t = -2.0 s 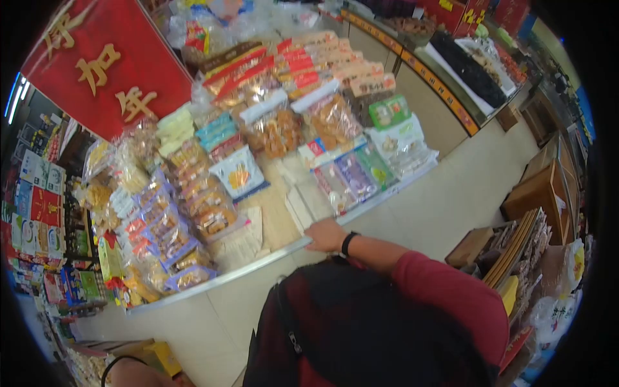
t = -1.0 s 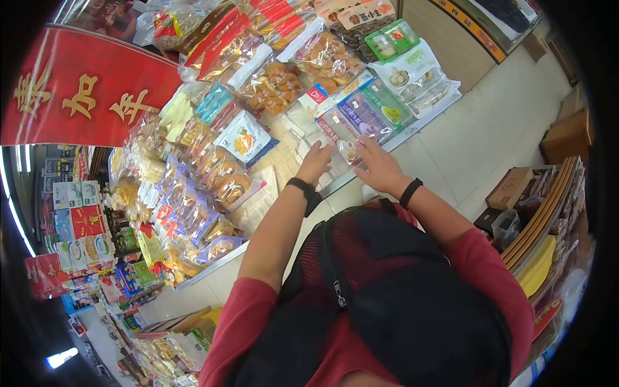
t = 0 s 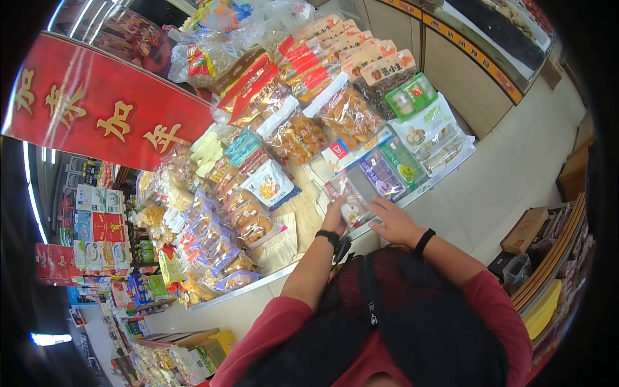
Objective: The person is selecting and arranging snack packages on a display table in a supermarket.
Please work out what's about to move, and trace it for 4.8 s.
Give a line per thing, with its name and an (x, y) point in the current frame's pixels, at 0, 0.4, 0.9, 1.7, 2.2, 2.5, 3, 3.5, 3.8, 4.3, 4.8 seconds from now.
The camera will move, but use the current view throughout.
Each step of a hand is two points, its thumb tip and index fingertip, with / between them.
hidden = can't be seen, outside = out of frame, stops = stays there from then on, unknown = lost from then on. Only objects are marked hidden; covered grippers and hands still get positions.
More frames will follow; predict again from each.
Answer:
stack of pink snack packs: (349, 201) (326, 214) (326, 214) (292, 234) (296, 240) (302, 239) (298, 237) (282, 254) (282, 247) (285, 245) (283, 242)
left hand: (341, 197)/(347, 194) (319, 211)/(328, 203) (305, 213)/(302, 205) (290, 248)/(283, 212) (293, 245)/(283, 216) (301, 245)/(294, 216) (280, 253)/(276, 227) (268, 260)/(264, 236) (266, 260)/(262, 236) (266, 258)/(261, 236) (279, 242)/(270, 222)
right hand: (371, 226)/(371, 205) (340, 220)/(341, 190) (334, 222)/(333, 189) (299, 240)/(290, 225) (301, 243)/(289, 228) (302, 243)/(296, 222) (341, 224)/(343, 215) (343, 223)/(345, 215) (343, 222)/(345, 215) (343, 219)/(346, 214) (343, 223)/(349, 219)

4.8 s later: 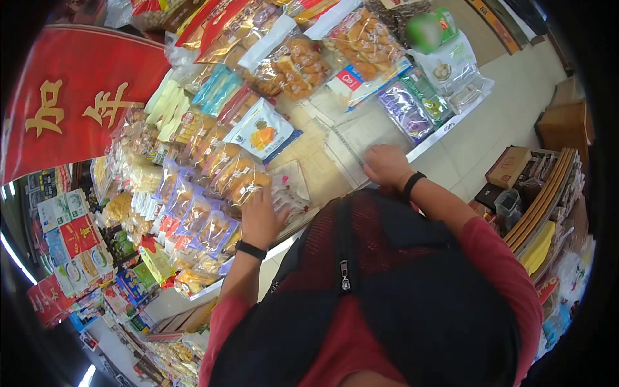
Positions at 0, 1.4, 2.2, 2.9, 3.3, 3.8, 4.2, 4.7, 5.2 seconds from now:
stack of pink snack packs: (287, 198) (271, 213) stops
stack of purple snack packs: (405, 112) (359, 141) (273, 162) (279, 148) stops
stack of green snack packs: (427, 97) (427, 97) (427, 97) (427, 97) (425, 94) (394, 121) (328, 169) (287, 181) (300, 165)
left hand: (293, 204)/(275, 180) (350, 135)/(344, 122) (299, 212)/(302, 202) (404, 106)/(391, 101) (411, 84)/(406, 86) (382, 116)/(378, 110) (316, 179)/(314, 173) (297, 217)/(289, 212) (311, 182)/(290, 162)
right hand: (366, 167)/(371, 162) (386, 150)/(368, 117) (290, 154)/(265, 144) (431, 118)/(424, 102) (440, 126)/(434, 109) (412, 122)/(404, 98) (343, 163)/(322, 142) (308, 171)/(284, 159) (362, 152)/(353, 142)

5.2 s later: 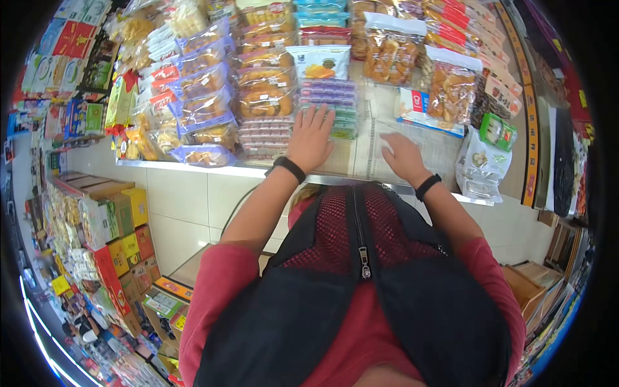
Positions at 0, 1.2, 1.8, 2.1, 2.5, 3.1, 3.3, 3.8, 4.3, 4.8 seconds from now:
clear bag of golden pastries: (451, 87) (456, 88) (448, 96) (411, 128) (408, 148) (407, 126) (335, 59) (251, 2) (257, 6) (250, 2)
left hand: (331, 141)/(332, 111) (450, 79)/(435, 73) (430, 85)/(431, 85) (387, 123)/(389, 123) (395, 145)/(397, 143) (371, 106)/(374, 105) (275, 45)/(278, 43) (213, 2)/(216, 1) (235, 0)/outside (377, 28)/(373, 30)
right hand: (387, 155)/(386, 142) (412, 181)/(416, 177) (419, 180)/(421, 168) (421, 174)/(420, 163) (428, 170)/(435, 143) (436, 149)/(435, 125) (420, 162)/(426, 141) (421, 174)/(430, 161) (422, 171)/(432, 162) (425, 171)/(433, 163)

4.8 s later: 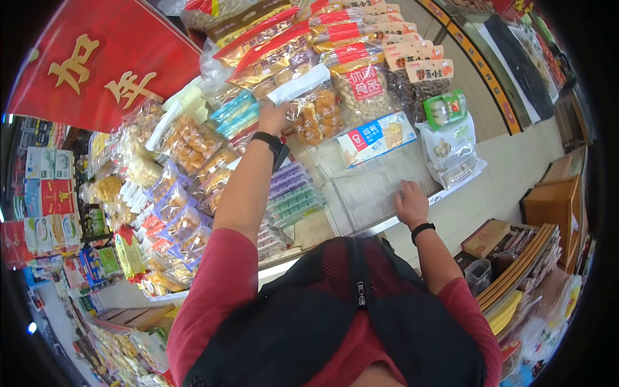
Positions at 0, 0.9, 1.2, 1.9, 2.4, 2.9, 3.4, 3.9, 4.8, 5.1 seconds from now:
clear bag of golden pastries: (309, 107) (190, 158) stops
green snack box: (446, 109) (446, 109) (446, 109) (446, 109) (446, 109) (441, 105) (372, 169) (364, 204) stops
white and green pastry bag: (448, 142) (448, 142) (448, 142) (448, 142) (448, 142) (448, 142) (448, 142) (443, 138) (439, 142) (375, 164)
left hand: (286, 100)/(285, 101) (161, 170)/(159, 165) (164, 167)/(158, 160) (353, 199)/(348, 174) (443, 128)/(423, 111) (444, 105)/(435, 102) (358, 186)/(354, 184) (355, 213)/(335, 210) (433, 145)/(421, 139) (391, 179)/(380, 166)
right hand: (398, 194)/(403, 181) (398, 195)/(402, 180) (399, 195)/(404, 181) (398, 196)/(402, 189) (479, 182)/(475, 176) (495, 165)/(491, 158) (483, 148)/(479, 140) (466, 131)/(471, 121) (479, 127)/(473, 125) (466, 111)/(461, 100)

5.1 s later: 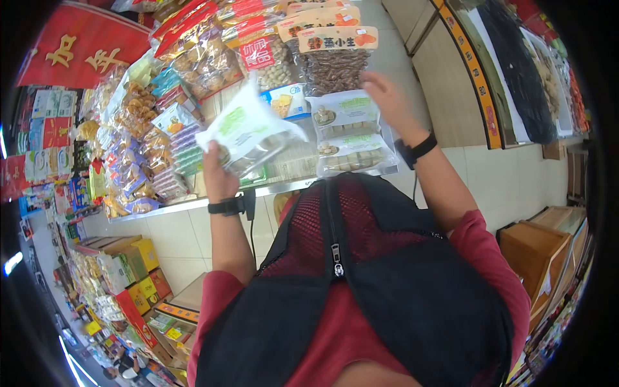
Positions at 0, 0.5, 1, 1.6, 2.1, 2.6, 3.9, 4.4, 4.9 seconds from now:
white and green pastry bag: (248, 133) (209, 165) (215, 162) (222, 156) (187, 181) (165, 209) hidden (170, 187) (170, 187)
white and green pastry bag: (346, 113) (347, 114) (345, 116) (391, 72) (304, 109) (225, 142) (177, 173) (169, 144) (166, 137)
left hand: (208, 146)/(217, 134) (187, 189)/(194, 175) unknown
right hand: (374, 91)/(378, 78) (376, 99)/(380, 90) (374, 99)/(370, 94) (442, 76)/(437, 71) (345, 87)/(340, 84) (249, 115)/(247, 113) (189, 149)/(189, 147) (214, 140)/(219, 126) (253, 164)/(260, 150)

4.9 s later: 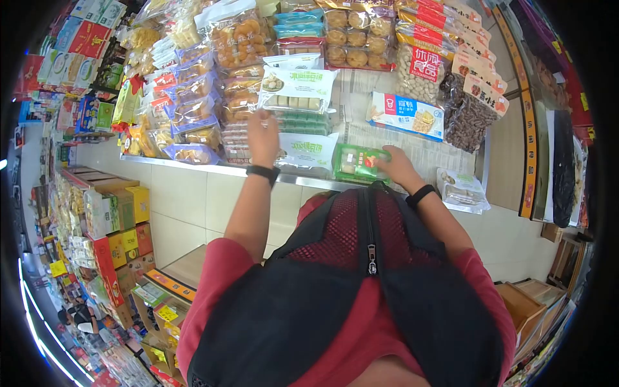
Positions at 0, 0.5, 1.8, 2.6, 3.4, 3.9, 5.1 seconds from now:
green snack box: (362, 163) (373, 161) (371, 75) (364, 78) stops
white and green pastry bag: (462, 191) (462, 191) (464, 191) (467, 178) (288, 123) (291, 118) (411, 132)
left hand: (283, 124)/(276, 119) (350, 160)/(340, 136) (354, 69)/(350, 68) (449, 175)/(435, 166) (265, 124)/(262, 114) (272, 124)/(264, 109) (492, 99)/(491, 90)
right hand: (377, 163)/(383, 150) (393, 167)/(397, 157) (482, 192)/(492, 193) (487, 181)/(490, 181) (414, 164)/(408, 152) (411, 168)/(408, 160) (510, 210)/(506, 206)

